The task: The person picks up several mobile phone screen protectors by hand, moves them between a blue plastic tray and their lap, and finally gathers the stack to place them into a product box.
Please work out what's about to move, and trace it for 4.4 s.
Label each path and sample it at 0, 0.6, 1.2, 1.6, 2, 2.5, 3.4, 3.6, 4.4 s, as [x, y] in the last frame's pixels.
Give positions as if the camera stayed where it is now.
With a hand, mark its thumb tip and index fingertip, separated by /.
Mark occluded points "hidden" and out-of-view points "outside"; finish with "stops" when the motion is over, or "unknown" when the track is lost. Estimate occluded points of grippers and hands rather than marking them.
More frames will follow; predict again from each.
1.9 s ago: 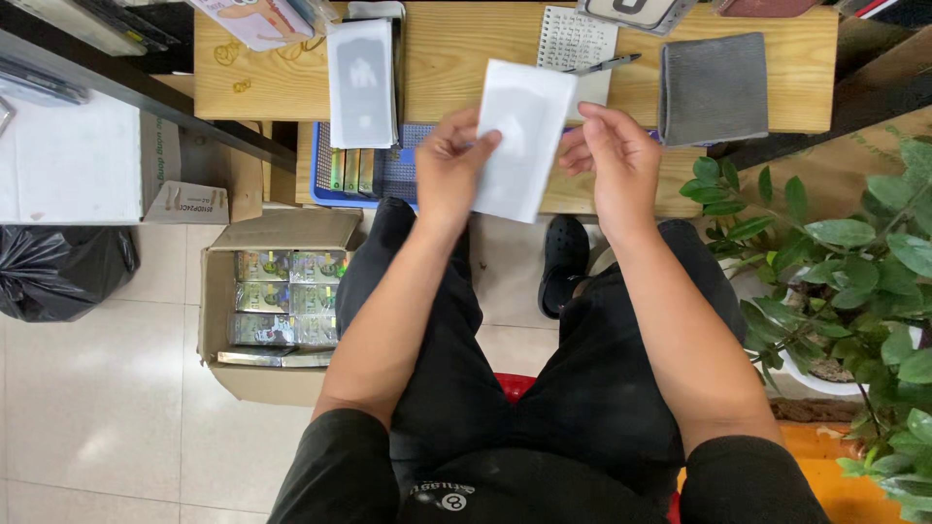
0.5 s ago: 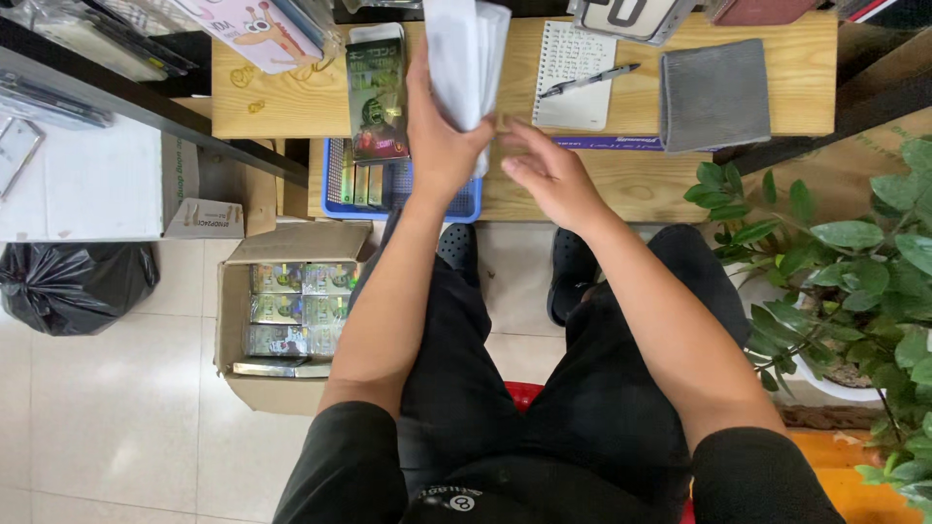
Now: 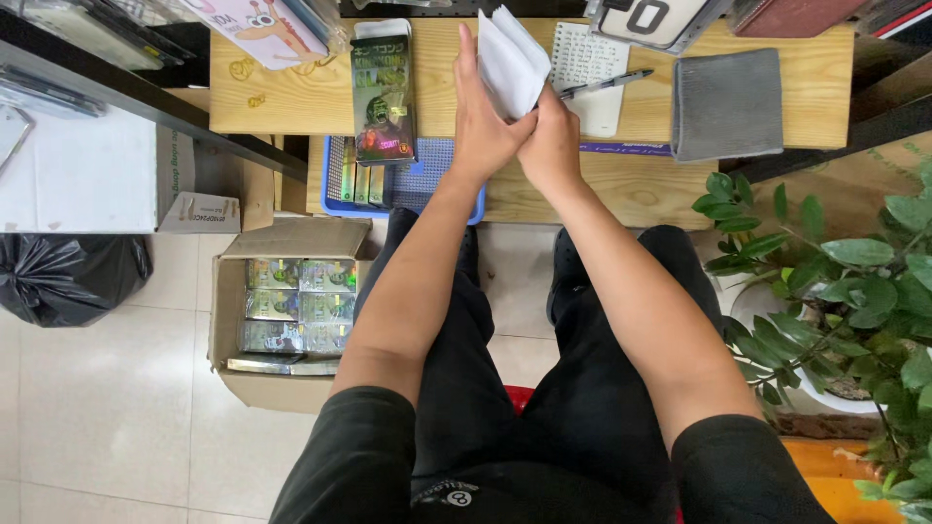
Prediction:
stack of screen protectors in white sleeves: [511, 63] [527, 72] [501, 122] [530, 133] [552, 128] [546, 131] [553, 131] [562, 125] [566, 127]
left hand: [531, 112]/[462, 27] [510, 90]/[494, 37] [496, 146]/[503, 118] [526, 168]/[508, 124] [508, 174]/[499, 136] [509, 180]/[500, 139] [511, 172]/[501, 134] [499, 170]/[495, 132] [503, 162]/[501, 132]
right hand: [523, 117]/[519, 91] [528, 107]/[535, 72] [533, 140]/[549, 138] [551, 153]/[568, 154] [587, 143]/[600, 131] [573, 157]/[587, 138] [577, 156]/[598, 129] [596, 146]/[617, 122] [595, 148]/[619, 121]

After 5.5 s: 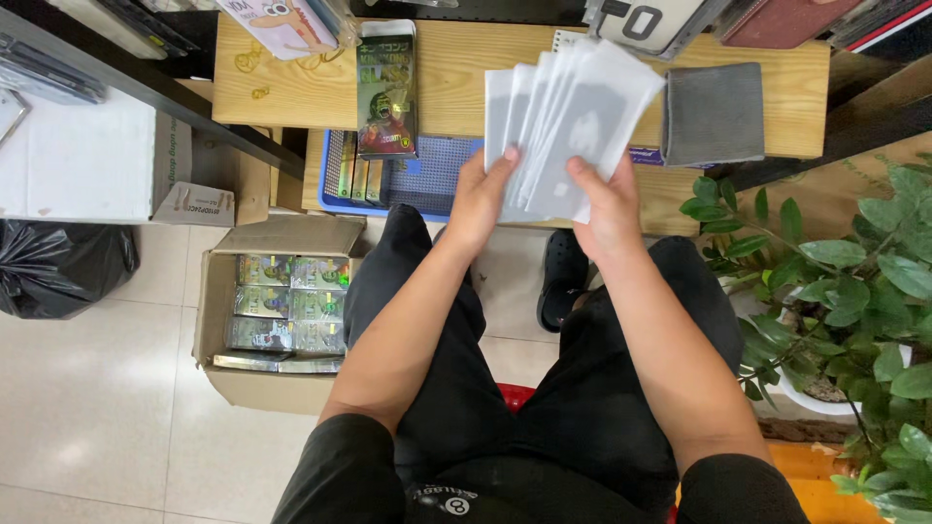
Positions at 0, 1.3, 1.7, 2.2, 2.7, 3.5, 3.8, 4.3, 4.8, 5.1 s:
stack of screen protectors in white sleeves: [568, 134] [517, 89] [578, 103] [591, 143] [552, 238] [588, 226] [562, 235] [520, 260] [469, 312] [457, 317]
holographic King Kong Glass product box: [387, 93] [382, 70] [459, 118] [452, 255] [446, 311] [474, 328] [476, 334] [462, 340] [458, 343] [449, 366]
left hand: [508, 141]/[520, 156] [441, 82]/[402, 52] [460, 186]/[418, 102] [453, 274]/[422, 238] [472, 298]/[429, 275] [483, 306]/[450, 282] [487, 309]/[449, 283] [477, 310]/[426, 286] [478, 312]/[417, 289] [481, 311]/[420, 296]
right hand: [571, 153]/[597, 122] [510, 118]/[524, 84] [559, 137]/[576, 93] [559, 195]/[590, 129] [512, 284]/[540, 224] [542, 272]/[597, 216] [528, 278]/[568, 220] [504, 306]/[517, 276] [490, 312]/[486, 307] [483, 331]/[472, 335]

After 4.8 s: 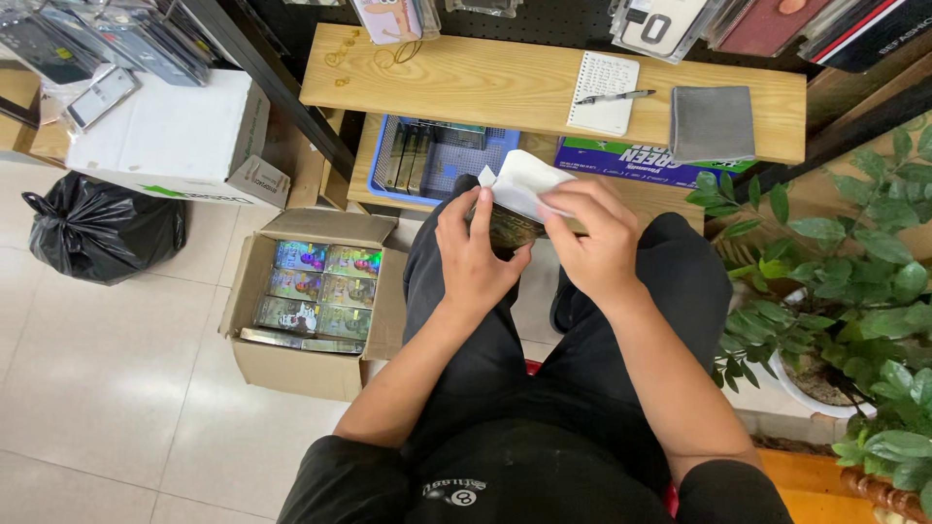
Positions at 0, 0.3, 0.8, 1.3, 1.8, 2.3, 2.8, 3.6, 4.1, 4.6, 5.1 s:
holographic King Kong Glass product box: [513, 229] [510, 229] [513, 232] [515, 234] [509, 251] [514, 332] [514, 360] [520, 367] [508, 279] [543, 141] [534, 140]
left hand: [519, 239]/[483, 186] [522, 237]/[486, 188] [522, 239]/[497, 196] [521, 236]/[502, 197] [515, 260]/[492, 232] [533, 315]/[497, 273] [507, 320]/[511, 304] [522, 335]/[529, 325] [507, 238]/[497, 219] [510, 105]/[565, 102] [497, 100]/[540, 79]
right hand: [541, 203]/[540, 194] [536, 214]/[528, 215] [528, 221]/[528, 228] [522, 230]/[520, 216] [518, 261]/[523, 238] [554, 289]/[554, 270] [541, 331]/[542, 310] [539, 341]/[541, 327] [546, 295]/[548, 248] [580, 168]/[562, 159] [599, 147]/[607, 96]

